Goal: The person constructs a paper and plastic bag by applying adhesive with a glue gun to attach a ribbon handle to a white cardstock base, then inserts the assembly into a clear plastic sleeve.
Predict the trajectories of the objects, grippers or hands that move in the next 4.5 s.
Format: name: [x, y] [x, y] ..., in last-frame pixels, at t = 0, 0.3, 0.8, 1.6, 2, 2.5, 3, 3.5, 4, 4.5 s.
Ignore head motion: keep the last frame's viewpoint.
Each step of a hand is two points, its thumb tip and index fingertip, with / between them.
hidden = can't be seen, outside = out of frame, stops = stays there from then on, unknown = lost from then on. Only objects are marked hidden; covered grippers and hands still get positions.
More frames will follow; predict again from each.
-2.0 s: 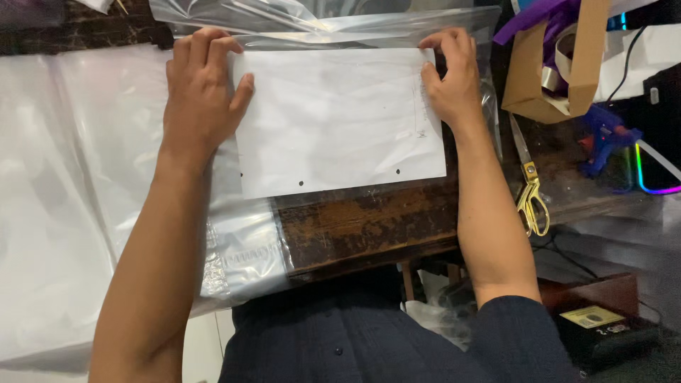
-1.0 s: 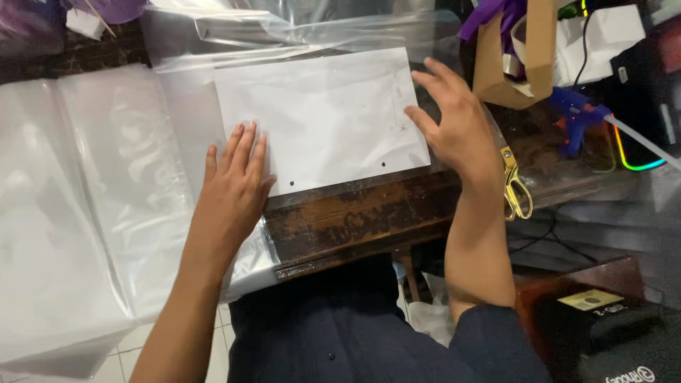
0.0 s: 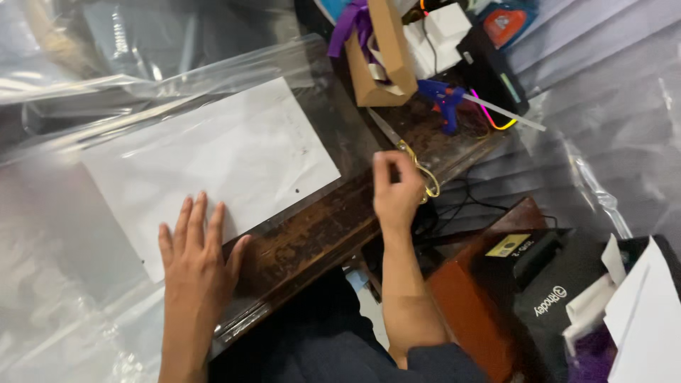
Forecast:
blue hot glue gun: [443, 98] [442, 89] [467, 118] [236, 210] [239, 211] [249, 204] [337, 174] [338, 175] [494, 113] [480, 115]
left hand: [248, 239]/[220, 205] [237, 236]/[215, 206] [231, 240]/[205, 208] [189, 249]/[186, 233] [188, 250]/[188, 233] [185, 252]/[186, 233] [189, 252]/[188, 233] [187, 251]/[188, 232] [186, 250]/[190, 234] [187, 244]/[191, 227]
right hand: [381, 155]/[379, 160] [437, 103]/[450, 87] [438, 137]/[440, 112] [243, 226]/[251, 205] [250, 225]/[260, 203] [260, 218]/[261, 200] [342, 191]/[362, 184] [343, 190]/[369, 191] [485, 119]/[469, 130] [470, 129]/[479, 101]

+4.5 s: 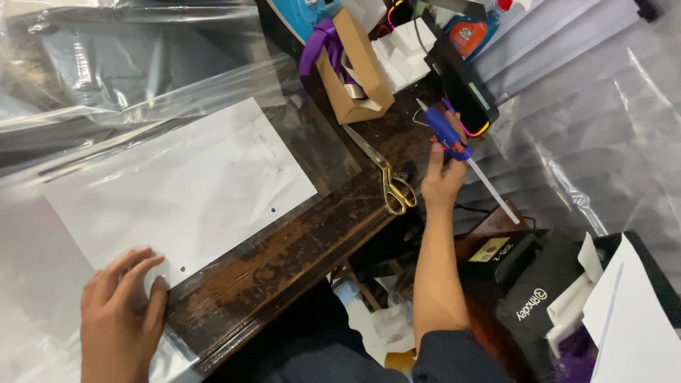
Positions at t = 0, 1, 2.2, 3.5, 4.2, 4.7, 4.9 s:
blue hot glue gun: [447, 133] [407, 131] [399, 141] stops
cream ribbon strip: hidden hidden [88, 366] [234, 348] [244, 296] [254, 327] [256, 327]
left hand: [157, 280]/[161, 262] [172, 284]/[161, 261] unknown
right hand: [440, 146]/[447, 118] [375, 128]/[372, 107] [316, 278]/[312, 279] [258, 272]/[247, 283] [315, 265]/[308, 262] [288, 230]/[287, 222] [282, 227]/[281, 221]

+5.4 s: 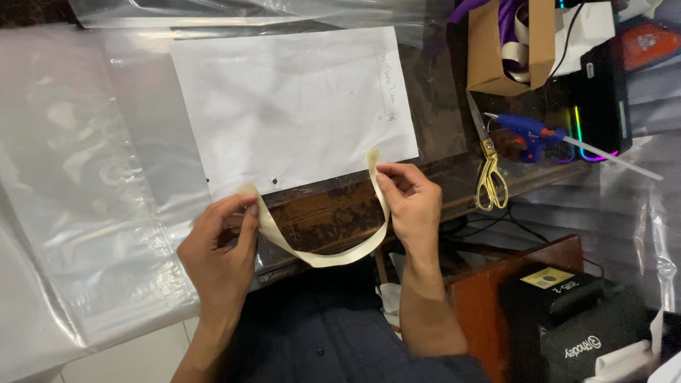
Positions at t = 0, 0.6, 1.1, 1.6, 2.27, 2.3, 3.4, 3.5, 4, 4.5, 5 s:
cream ribbon strip: [332, 260] [334, 261] [333, 261] [333, 263] [327, 263] [325, 263] [321, 267] stops
left hand: [253, 207]/[252, 199] [257, 206]/[258, 201] [257, 203]/[256, 199] [263, 207]/[262, 201] [247, 193]/[253, 180] [246, 195]/[252, 179] [273, 195]/[260, 173] [271, 195]/[260, 173] [241, 197]/[251, 169] [269, 195]/[264, 173] [272, 195]/[270, 179]
right hand: [379, 175]/[377, 168] [386, 175]/[371, 156] [389, 173]/[367, 159] [384, 173]/[364, 158] [294, 197]/[290, 198] [293, 198]/[289, 200] [285, 199]/[287, 209] [284, 199]/[286, 209] [280, 197]/[278, 205] [285, 199]/[284, 208] [293, 194]/[289, 187]

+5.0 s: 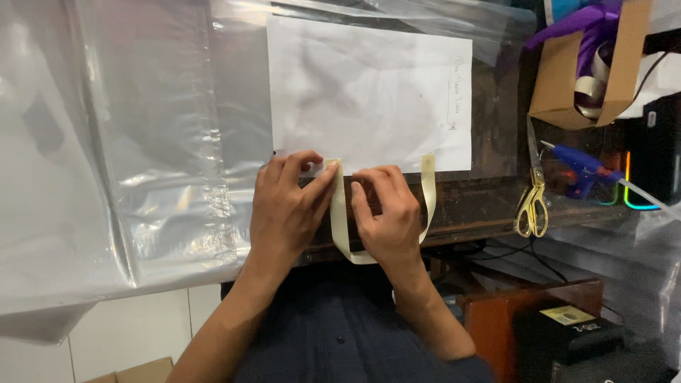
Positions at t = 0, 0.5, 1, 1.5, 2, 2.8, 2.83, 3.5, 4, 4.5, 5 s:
cream ribbon strip: [364, 257] [361, 258] [360, 258] [368, 258] [410, 245] [381, 256] [382, 256] [382, 261] [378, 259] [375, 263] [382, 258]
left hand: [333, 180]/[335, 165] [323, 180]/[328, 160] [320, 183]/[329, 158] [321, 185]/[329, 159] [328, 186]/[335, 166] [344, 201]/[350, 166] [343, 202]/[349, 166] [368, 208]/[347, 164] stops
right hand: [355, 183]/[352, 176] [352, 189]/[334, 161] [353, 191]/[333, 161] [370, 183]/[344, 161] [350, 191]/[336, 161] [429, 182]/[423, 163] [430, 182]/[423, 163] [436, 186]/[427, 164] [437, 185]/[426, 163] [435, 186]/[426, 162] [513, 196]/[520, 183]

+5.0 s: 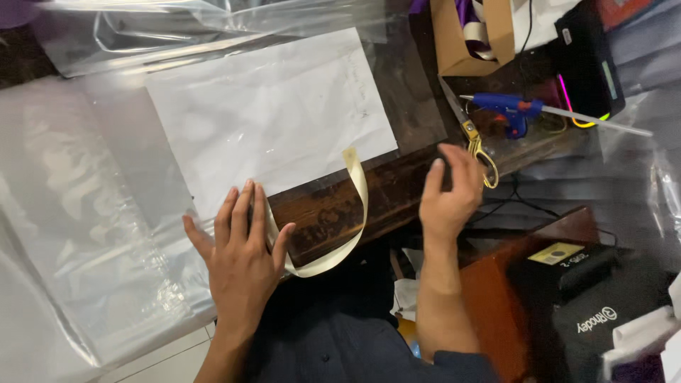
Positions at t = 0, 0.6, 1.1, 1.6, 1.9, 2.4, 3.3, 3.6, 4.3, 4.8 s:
blue hot glue gun: [509, 109] [509, 109] [509, 109] [509, 109] [509, 109] [509, 109] [509, 109] [509, 109] [503, 106] [521, 97]
gold-handled scissors: [471, 135] [456, 138] [451, 134] [456, 134] [454, 142] [454, 142] [453, 143] [450, 128] [445, 117] [445, 117]
left hand: [294, 225]/[260, 187] [294, 221]/[261, 184] [293, 222]/[259, 185] [292, 223]/[257, 185] [290, 224]/[255, 185] [291, 219]/[261, 193] [256, 218]/[239, 195] [258, 218]/[240, 194] stops
right hand: [435, 162]/[438, 147] [458, 151]/[468, 138] [443, 124]/[447, 116] [442, 126]/[443, 123] [411, 144]/[410, 145] [370, 172]/[352, 158] [454, 164]/[463, 154] [449, 142]/[457, 146] [510, 124]/[529, 111] [509, 124]/[531, 113]

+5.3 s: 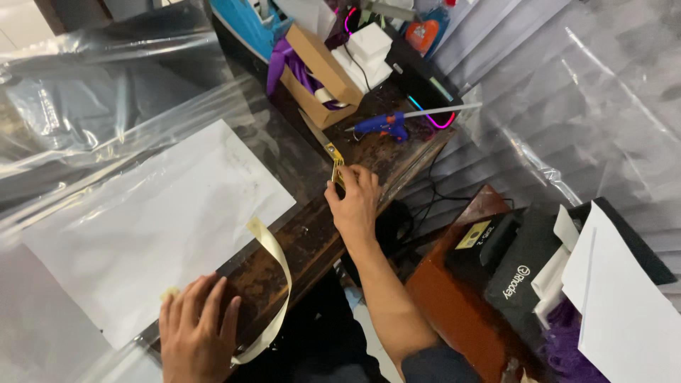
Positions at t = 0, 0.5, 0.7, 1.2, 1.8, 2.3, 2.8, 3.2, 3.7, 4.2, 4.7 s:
cream ribbon strip: [262, 345] [262, 345] [262, 345] [262, 345] [264, 340] [265, 339] [263, 340] [260, 354] [270, 338] [272, 335] [267, 341]
left hand: [236, 297]/[221, 279] [249, 289]/[234, 268] [252, 294]/[237, 267] [165, 329]/[137, 309] [159, 316]/[115, 312] [153, 319]/[110, 312] [156, 321]/[113, 313] stops
right hand: [331, 182]/[337, 169] [306, 207]/[312, 190] [293, 219]/[297, 203] [267, 226]/[273, 209] [265, 184]/[289, 182] [281, 190]/[289, 186] [301, 190]/[304, 184] [289, 225]/[283, 216] [284, 208]/[295, 201] [284, 195]/[301, 191] [264, 203]/[271, 206]

